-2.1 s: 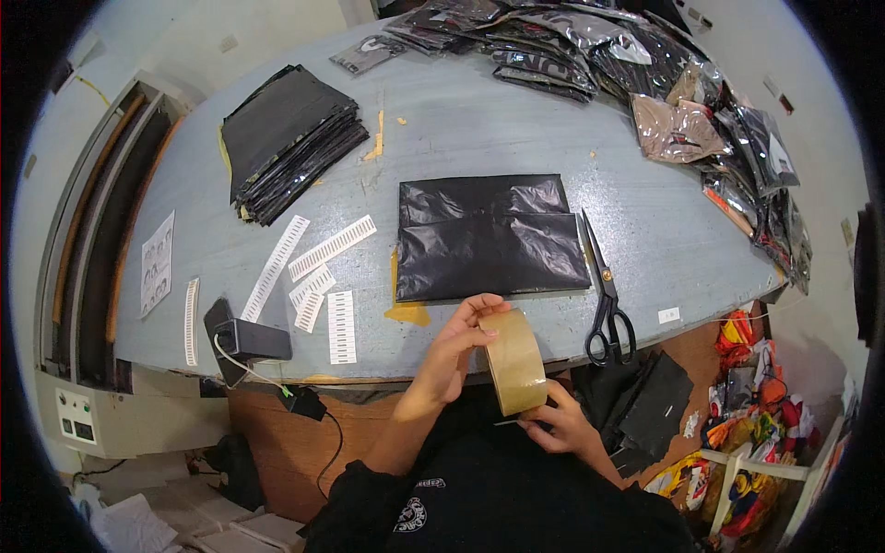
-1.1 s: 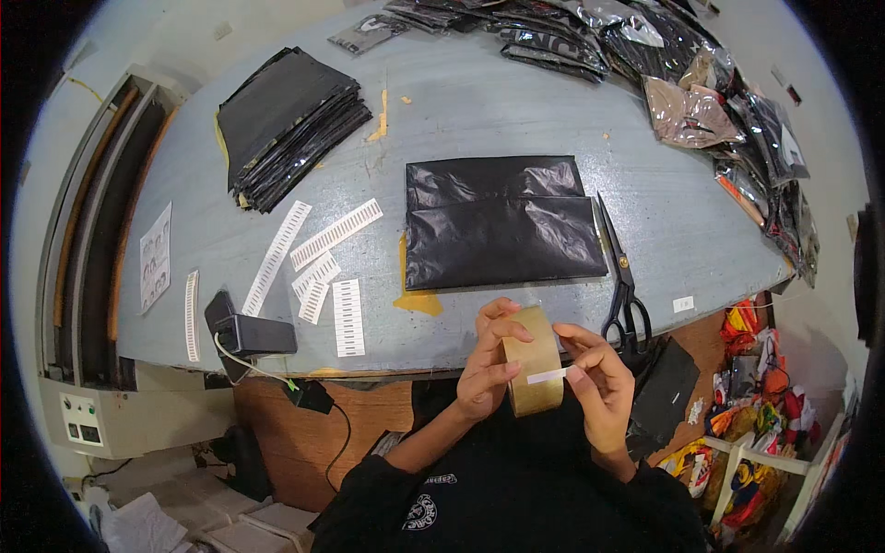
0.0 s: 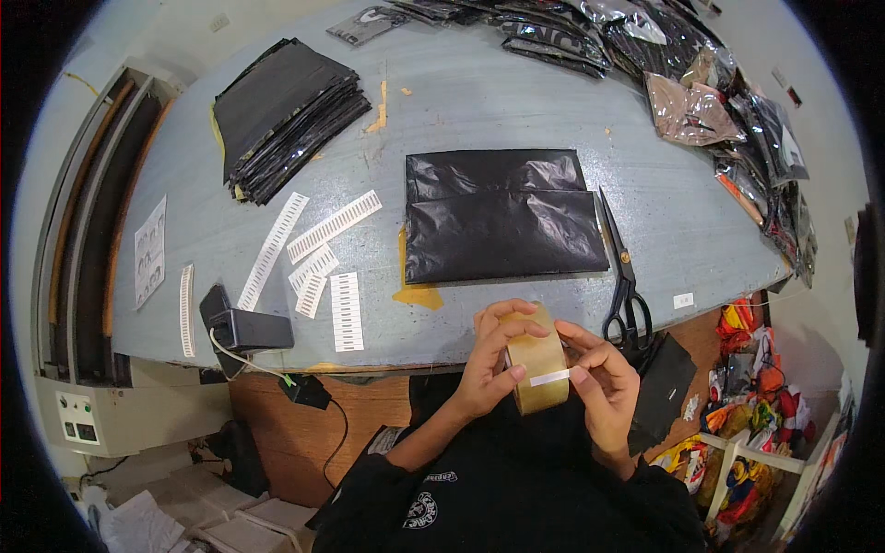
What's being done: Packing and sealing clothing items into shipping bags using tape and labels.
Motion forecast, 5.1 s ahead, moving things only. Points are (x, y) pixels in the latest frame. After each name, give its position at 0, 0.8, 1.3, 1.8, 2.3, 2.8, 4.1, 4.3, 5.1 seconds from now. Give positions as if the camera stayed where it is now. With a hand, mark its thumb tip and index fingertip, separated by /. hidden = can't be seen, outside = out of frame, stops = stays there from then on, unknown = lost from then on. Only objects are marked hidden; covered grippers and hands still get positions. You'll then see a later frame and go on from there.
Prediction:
roll of clear packing tape: (535, 358) (534, 359) (535, 360) (535, 359) (536, 359) (535, 360) (530, 339) (524, 337) (515, 334)
small white label strip: (550, 377) (538, 375) (537, 376) (538, 378) (539, 378) (537, 379) (512, 320) (499, 318) (486, 346)
large black scissors: (624, 271) (624, 271) (624, 271) (624, 271) (624, 271) (624, 271) (621, 266) (622, 271) (660, 311)
right hand: (574, 370)/(575, 372) (560, 371)/(562, 374) (558, 372)/(564, 374) (556, 374)/(565, 375) (557, 375)/(567, 379) (556, 369)/(582, 366) (603, 327)/(627, 297) (618, 336)/(635, 312) (650, 405)/(638, 359)

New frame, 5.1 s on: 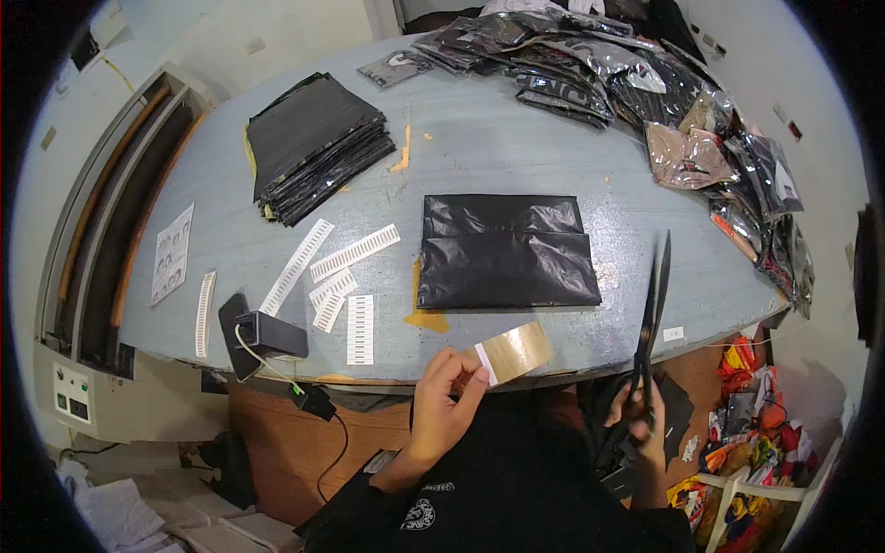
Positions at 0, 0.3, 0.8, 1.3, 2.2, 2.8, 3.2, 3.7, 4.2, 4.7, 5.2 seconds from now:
small white label strip: (485, 364) (483, 363) (482, 361) (486, 362) (485, 366) (463, 368) (464, 381) (504, 412) (520, 433) (565, 243) hidden
large black scissors: (647, 339) (575, 434) (576, 462) (555, 430) (544, 434) (529, 433) (622, 334) (632, 298) stops
left hand: (482, 370)/(476, 377) (480, 368)/(475, 380) (480, 368)/(475, 380) (483, 371)/(481, 384) (482, 372)/(480, 385) (463, 374)/(466, 383) (465, 378)/(445, 344) (507, 407)/(504, 292) (522, 424)/(550, 295) (479, 272)/(476, 228) (445, 246)/(440, 239)
right hand: (637, 424)/(627, 385) (624, 507)/(593, 467) (623, 523)/(607, 489) (568, 510)/(570, 477) (554, 511)/(562, 486) (537, 493)/(545, 464) (597, 394)/(611, 379) (628, 333)/(645, 320) (569, 396)/(562, 371) (589, 266)/(588, 246) (579, 237)/(580, 194)

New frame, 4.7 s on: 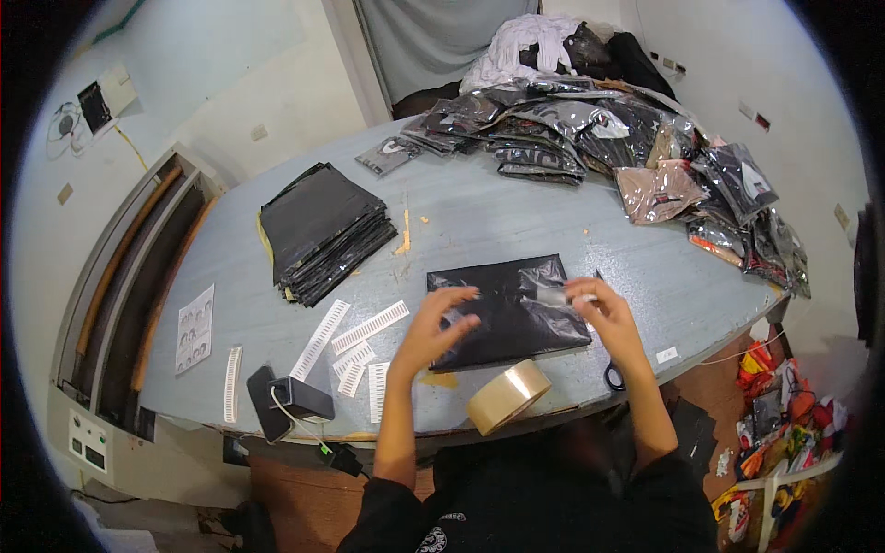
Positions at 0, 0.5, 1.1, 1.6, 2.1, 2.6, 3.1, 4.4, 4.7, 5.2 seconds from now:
small white label strip: (550, 294) hidden hidden (518, 275) (507, 291) (507, 293) (506, 291) (510, 267) (509, 284) (505, 288)
left hand: (480, 330)/(474, 293) (453, 313)/(448, 308) (451, 299)/(457, 296) (515, 323)/(515, 304) (505, 320)/(503, 303) (502, 322)/(501, 304) (502, 320)/(498, 295) stops
right hand: (575, 310)/(571, 294) (571, 288)/(566, 249) (571, 290)/(570, 244) (531, 275)/(534, 270) (518, 286)/(522, 285) (519, 286)/(523, 285) (520, 286)/(525, 283) (529, 264)/(523, 267) (525, 276)/(522, 279) (518, 281)/(519, 280)

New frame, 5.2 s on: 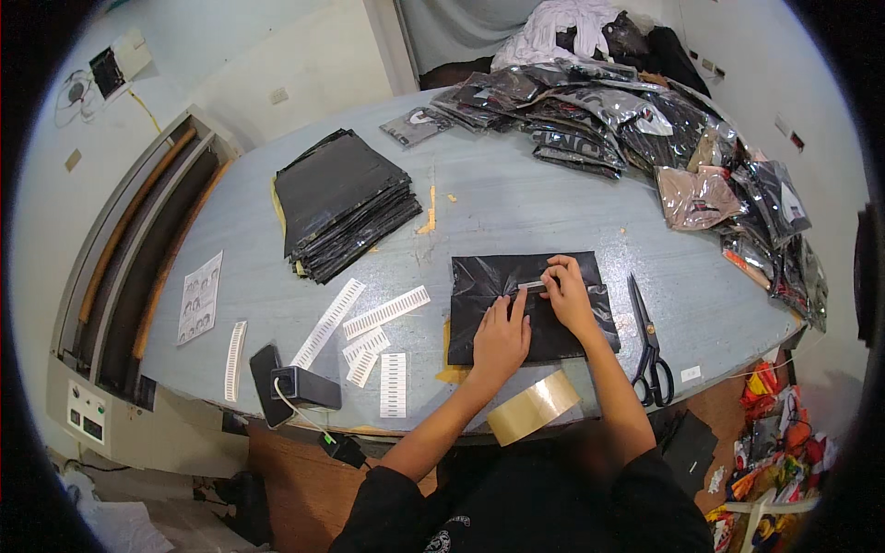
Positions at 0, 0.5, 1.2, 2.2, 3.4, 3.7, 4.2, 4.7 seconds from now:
small white label strip: (531, 283) (531, 286) (531, 285) (531, 285) (531, 285) (531, 285) (538, 278) (706, 304)
folded black mailer package: (532, 308) (532, 308) (532, 309) (533, 308) (533, 308) (526, 307) (532, 291) (674, 266)
left hand: (526, 319)/(522, 290) (526, 318)/(524, 291) (526, 318)/(523, 293) (489, 279)/(471, 260) (471, 268)/(459, 253) (481, 283)/(489, 267) (545, 441)/(577, 427) (626, 398)/(624, 369)
right hand: (546, 276)/(546, 275) (545, 279)/(548, 278) (556, 279)/(562, 255) (583, 284)/(601, 263) (581, 256)/(594, 238) (528, 241)/(538, 249) (516, 224)/(538, 234) (718, 229)/(750, 262)

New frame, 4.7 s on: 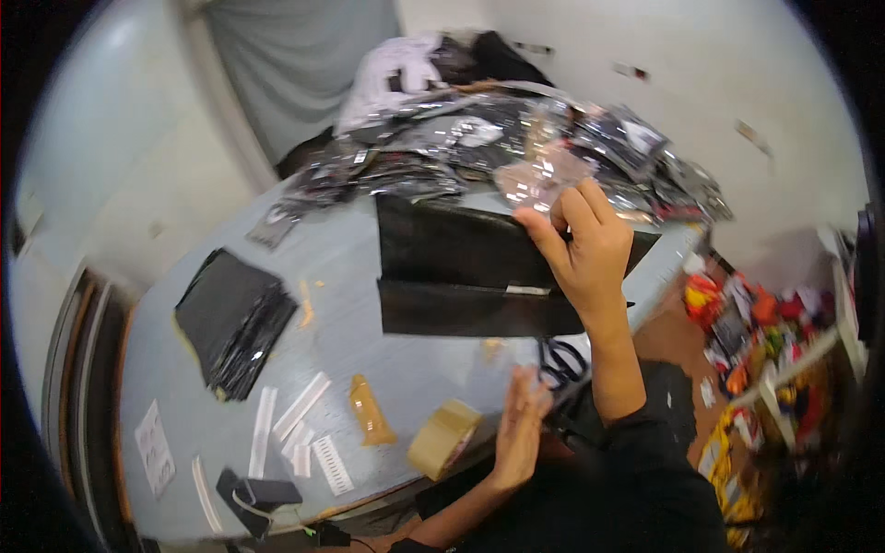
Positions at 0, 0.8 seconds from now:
folded black mailer package: (491, 270) (674, 408)
left hand: (528, 393)/(520, 368) (612, 410)/(613, 388)
right hand: (510, 219)/(562, 228) (702, 389)/(706, 396)

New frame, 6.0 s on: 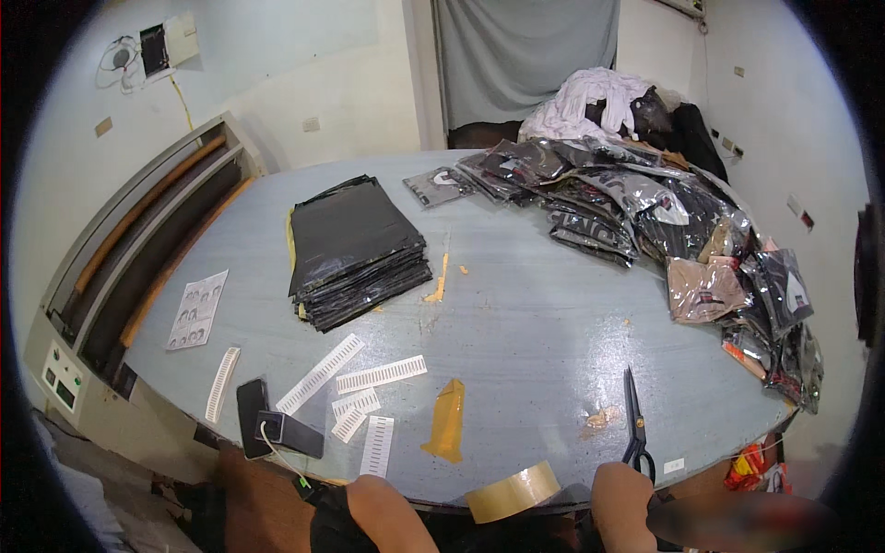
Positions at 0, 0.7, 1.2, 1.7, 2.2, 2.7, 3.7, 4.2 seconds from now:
roll of clear packing tape: (512, 494) (512, 494) (512, 494) (512, 494) (512, 494) (512, 494) (512, 494) (596, 450)
flat empty black mailer bag: (350, 232) (339, 232) (353, 227) (478, 302) (550, 268) (654, 278) (540, 340) (535, 344)
left hand: outside (370, 261)/(365, 243) (396, 234)/(394, 234) (566, 345)/(559, 337) (616, 200)/(599, 176) (636, 302)/(640, 279) (539, 385)/(545, 360) (513, 457)/(518, 428)

